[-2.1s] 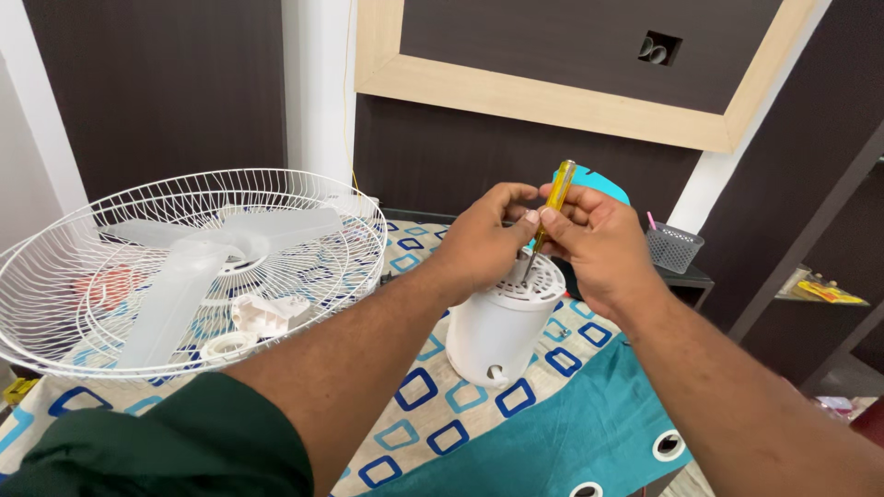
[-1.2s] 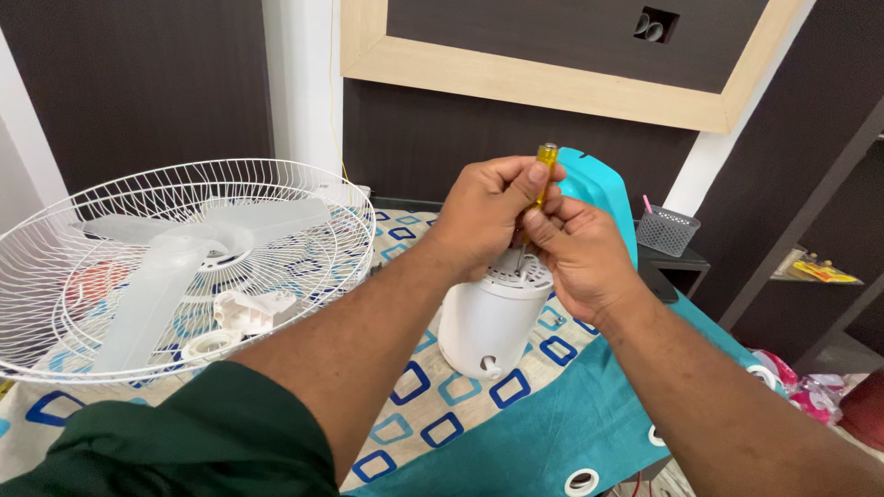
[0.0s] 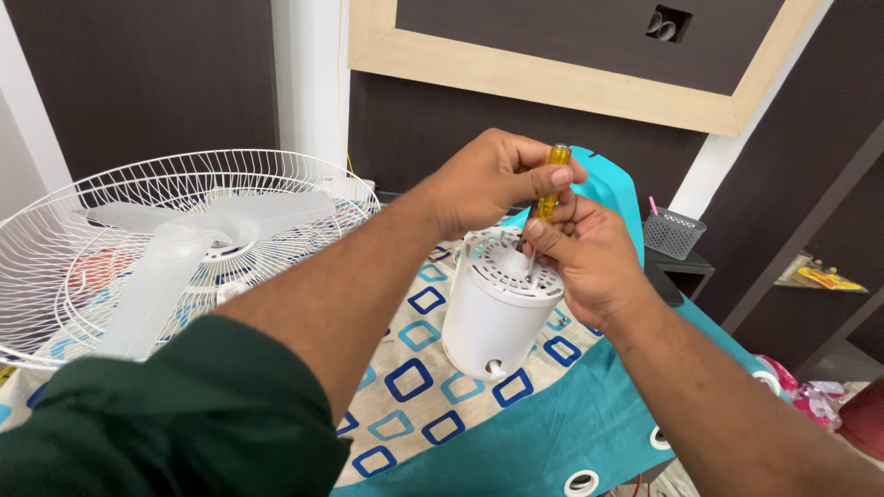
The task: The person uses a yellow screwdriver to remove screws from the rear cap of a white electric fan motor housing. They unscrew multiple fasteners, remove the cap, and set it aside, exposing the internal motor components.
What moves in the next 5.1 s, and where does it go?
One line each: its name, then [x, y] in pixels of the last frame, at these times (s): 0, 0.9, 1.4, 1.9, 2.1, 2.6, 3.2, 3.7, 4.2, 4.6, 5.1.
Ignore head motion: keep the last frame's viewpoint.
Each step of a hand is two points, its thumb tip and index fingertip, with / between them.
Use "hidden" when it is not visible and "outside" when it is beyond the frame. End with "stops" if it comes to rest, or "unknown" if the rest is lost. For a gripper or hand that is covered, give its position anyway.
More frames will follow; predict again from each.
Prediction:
yellow screwdriver: [547, 204] [542, 204] [630, 186] [612, 312] [602, 304] [593, 293] stops
white fan motor housing with teal base: [500, 309] [500, 309] [498, 301] [495, 298] [494, 286] [494, 287] [494, 288] [501, 290] [492, 290] [487, 294] [486, 297]
small metal screw: [562, 323] [562, 323] [562, 323] [562, 323] [562, 323] [566, 314] [563, 315] [566, 316] [568, 277] [529, 229] [508, 251]
left hand: [574, 172]/[582, 180] [549, 174]/[567, 194] [539, 227]/[556, 184] [519, 212]/[521, 241] [522, 193]/[516, 224] [520, 214]/[505, 223] [523, 214]/[508, 218] [531, 219]/[509, 224] [523, 215]/[512, 225] [527, 213]/[513, 224] [526, 216]/[511, 231]
right hand: [531, 222]/[535, 216] [540, 214]/[529, 214] [633, 185]/[617, 186] [606, 322]/[605, 315] [602, 322]/[610, 321] [565, 324]/[568, 316] [562, 322]/[567, 320] [563, 322]/[568, 324] [573, 288]/[577, 281] [540, 243]/[538, 232] [519, 261]/[517, 254]

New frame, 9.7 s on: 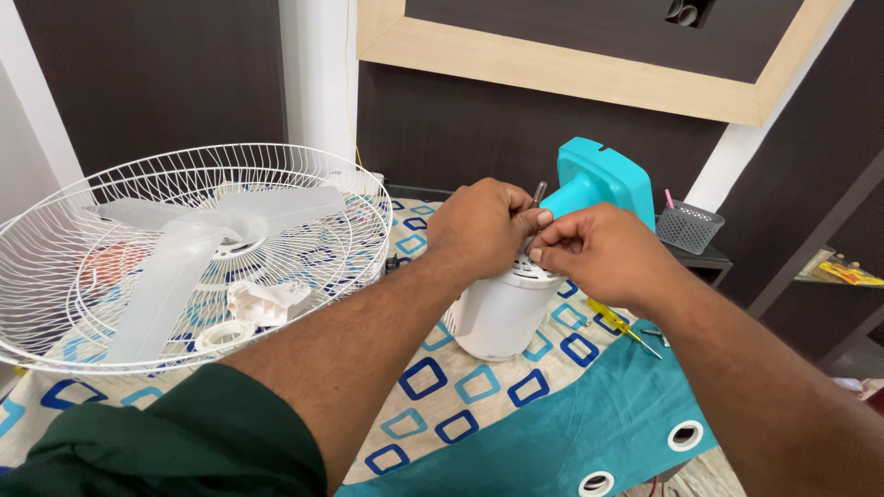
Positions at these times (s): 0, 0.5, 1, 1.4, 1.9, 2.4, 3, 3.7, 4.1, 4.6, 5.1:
left hand: [550, 216]/[535, 230] [550, 215]/[535, 226] [549, 215]/[533, 230] [547, 213]/[533, 228] [547, 215]/[531, 227] [545, 216]/[529, 231] [534, 217]/[530, 229] [520, 211]/[522, 232] [528, 213]/[520, 237] [533, 212]/[529, 239] [536, 214]/[527, 239]
right hand: [535, 258]/[533, 257] [537, 257]/[532, 255] [544, 256]/[535, 253] [536, 280]/[533, 252] [521, 302]/[533, 259] [517, 297]/[529, 254] [517, 298]/[534, 250] [525, 259]/[521, 249] stops

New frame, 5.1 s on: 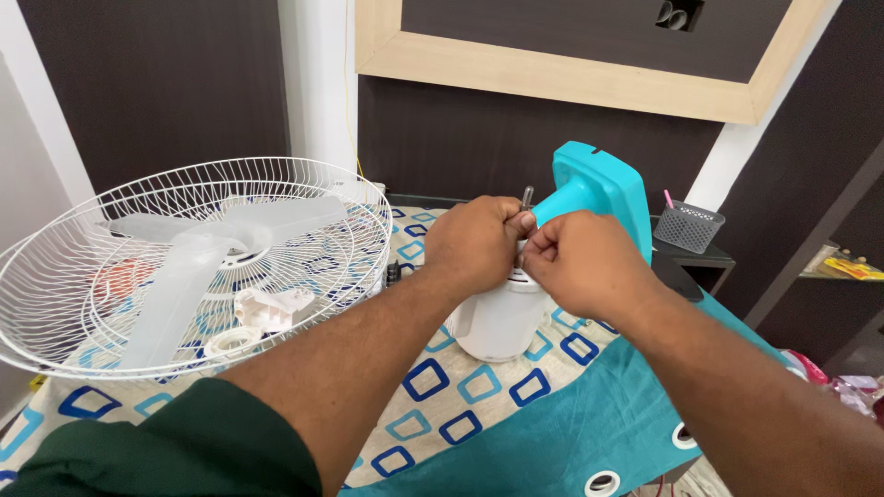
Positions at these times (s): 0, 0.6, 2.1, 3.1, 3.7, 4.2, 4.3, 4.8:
right hand: [526, 259]/[536, 263] [522, 264]/[534, 254] [537, 269]/[542, 271] [531, 268]/[534, 278] [536, 267]/[536, 269] [535, 265]/[539, 257] [534, 268]/[535, 257] [535, 285]/[533, 269]

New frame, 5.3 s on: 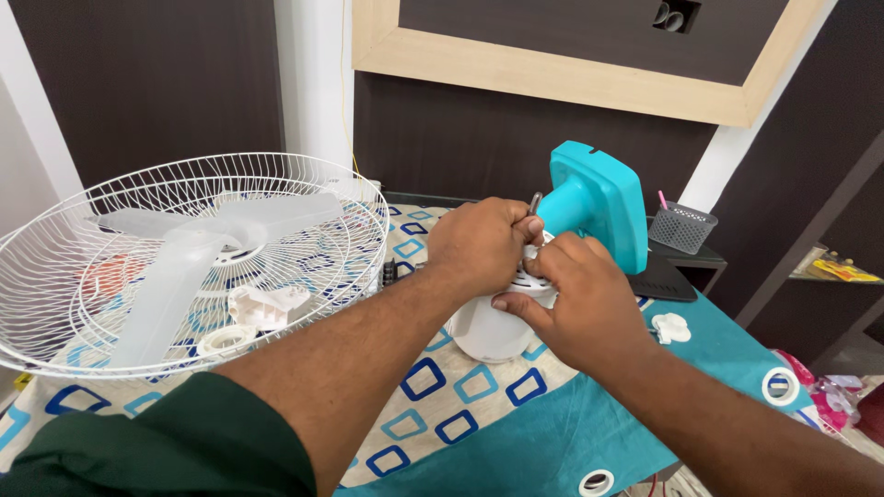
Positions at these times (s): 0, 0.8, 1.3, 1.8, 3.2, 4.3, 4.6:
white fan motor housing with teal base: [493, 311] [498, 304] [503, 296] [518, 299] [509, 300] [504, 306] [503, 306]
left hand: [540, 219]/[532, 243] [535, 212]/[526, 243] [546, 200]/[535, 224] [556, 189]/[545, 217] [541, 191]/[531, 222] [539, 195]/[523, 223] [537, 193]/[530, 226]
right hand: [496, 310]/[526, 272] [500, 313]/[526, 249] [532, 257]/[536, 241] [546, 250]/[541, 245] [548, 244]/[544, 241] [532, 257]/[544, 258] [536, 257]/[530, 249]

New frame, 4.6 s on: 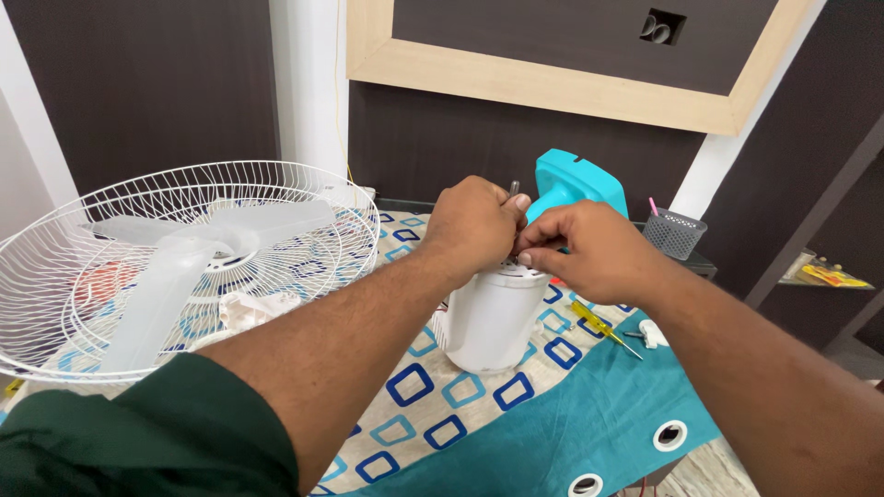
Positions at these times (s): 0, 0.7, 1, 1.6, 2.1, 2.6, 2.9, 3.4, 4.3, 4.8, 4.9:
yellow screwdriver: [602, 326] [602, 326] [602, 326] [602, 326] [599, 316] [605, 217] [565, 189] [546, 199] stops
small metal screw: [517, 258] [515, 260] [552, 240] hidden hidden hidden hidden hidden hidden hidden hidden
right hand: [525, 261]/[519, 253] [517, 267]/[523, 264] [558, 236]/[559, 238] [622, 351]/[626, 340] [606, 334]/[606, 327] [609, 219]/[667, 162] [554, 196]/[592, 132] [535, 202]/[573, 140] [544, 177]/[568, 129] [548, 166]/[551, 141] [545, 161]/[554, 144]

